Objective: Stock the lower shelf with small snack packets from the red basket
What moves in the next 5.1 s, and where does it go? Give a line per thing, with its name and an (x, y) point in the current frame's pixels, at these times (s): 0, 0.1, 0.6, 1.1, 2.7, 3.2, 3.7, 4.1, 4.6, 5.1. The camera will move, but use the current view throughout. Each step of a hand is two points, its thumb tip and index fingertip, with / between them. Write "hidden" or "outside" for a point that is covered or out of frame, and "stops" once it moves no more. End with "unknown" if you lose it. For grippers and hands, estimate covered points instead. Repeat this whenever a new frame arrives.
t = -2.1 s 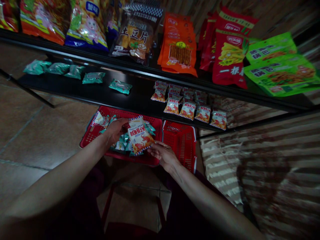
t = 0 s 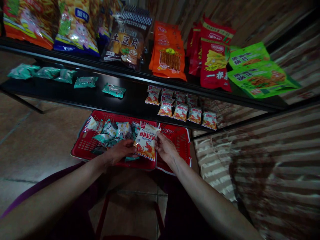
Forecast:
white and orange snack packet: (146, 141) (145, 140) (144, 127) (154, 106) (154, 103) (154, 104) (154, 103) (154, 102) (153, 105) (153, 105)
left hand: (141, 150)/(139, 147) (140, 148)/(138, 146) (142, 137)/(140, 136) (150, 114)/(149, 110) (147, 107)/(145, 104) (146, 109)/(147, 106) (145, 106)/(145, 104) (151, 103)/(151, 98) (136, 109)/(137, 105) unknown
right hand: (157, 132)/(158, 135) (156, 131)/(156, 134) (149, 137)/(151, 135) (156, 118)/(156, 114) (154, 118)/(155, 111) (158, 121)/(157, 116) (157, 114)/(157, 108) (156, 104)/(156, 100) (156, 109)/(157, 103) (150, 140)/(147, 134)

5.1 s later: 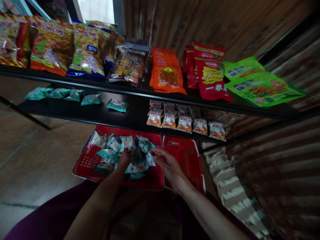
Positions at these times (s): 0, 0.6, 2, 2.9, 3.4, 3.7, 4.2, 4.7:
white and orange snack packet: hidden (147, 148) (149, 148) (150, 155) (146, 149) (137, 155) stops
right hand: (154, 154)/(151, 148) (154, 147)/(154, 144) (166, 146)/(163, 145) (164, 146)/(162, 148) (160, 150)/(161, 152) (148, 166)/(150, 165) stops

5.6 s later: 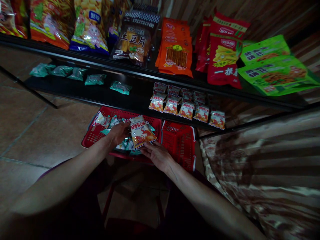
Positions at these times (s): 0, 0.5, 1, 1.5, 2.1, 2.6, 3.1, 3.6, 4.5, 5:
right hand: (143, 142)/(146, 141) (143, 143)/(145, 141) (151, 138)/(154, 138) (154, 141)/(148, 140) (155, 139)/(158, 134) (152, 141)/(154, 140) (151, 142)/(153, 140) (152, 140)/(154, 140) (156, 137)/(160, 133) (157, 142)/(153, 134)

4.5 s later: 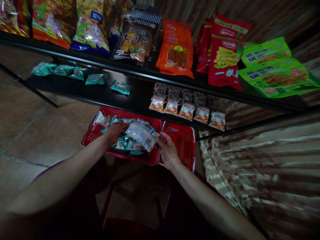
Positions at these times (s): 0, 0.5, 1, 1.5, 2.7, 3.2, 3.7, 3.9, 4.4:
white and orange snack packet: (142, 135) (141, 132) (141, 130) (142, 131) (141, 129) (147, 131) (144, 132) (144, 131) (136, 128)
right hand: (156, 137)/(160, 133) (157, 142)/(153, 134) (154, 142)/(151, 138) (158, 135)/(159, 135) (156, 140)/(151, 136) (156, 137)/(156, 137) (151, 139)/(152, 141) (150, 139)/(152, 140) (142, 135)/(144, 137)

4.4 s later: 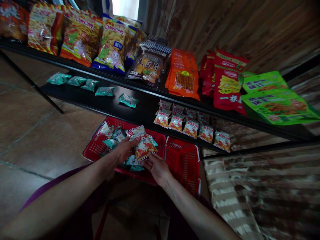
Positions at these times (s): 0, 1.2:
white and orange snack packet: (142, 143) (147, 121)
right hand: (147, 151)/(149, 153) (149, 128)/(155, 124)

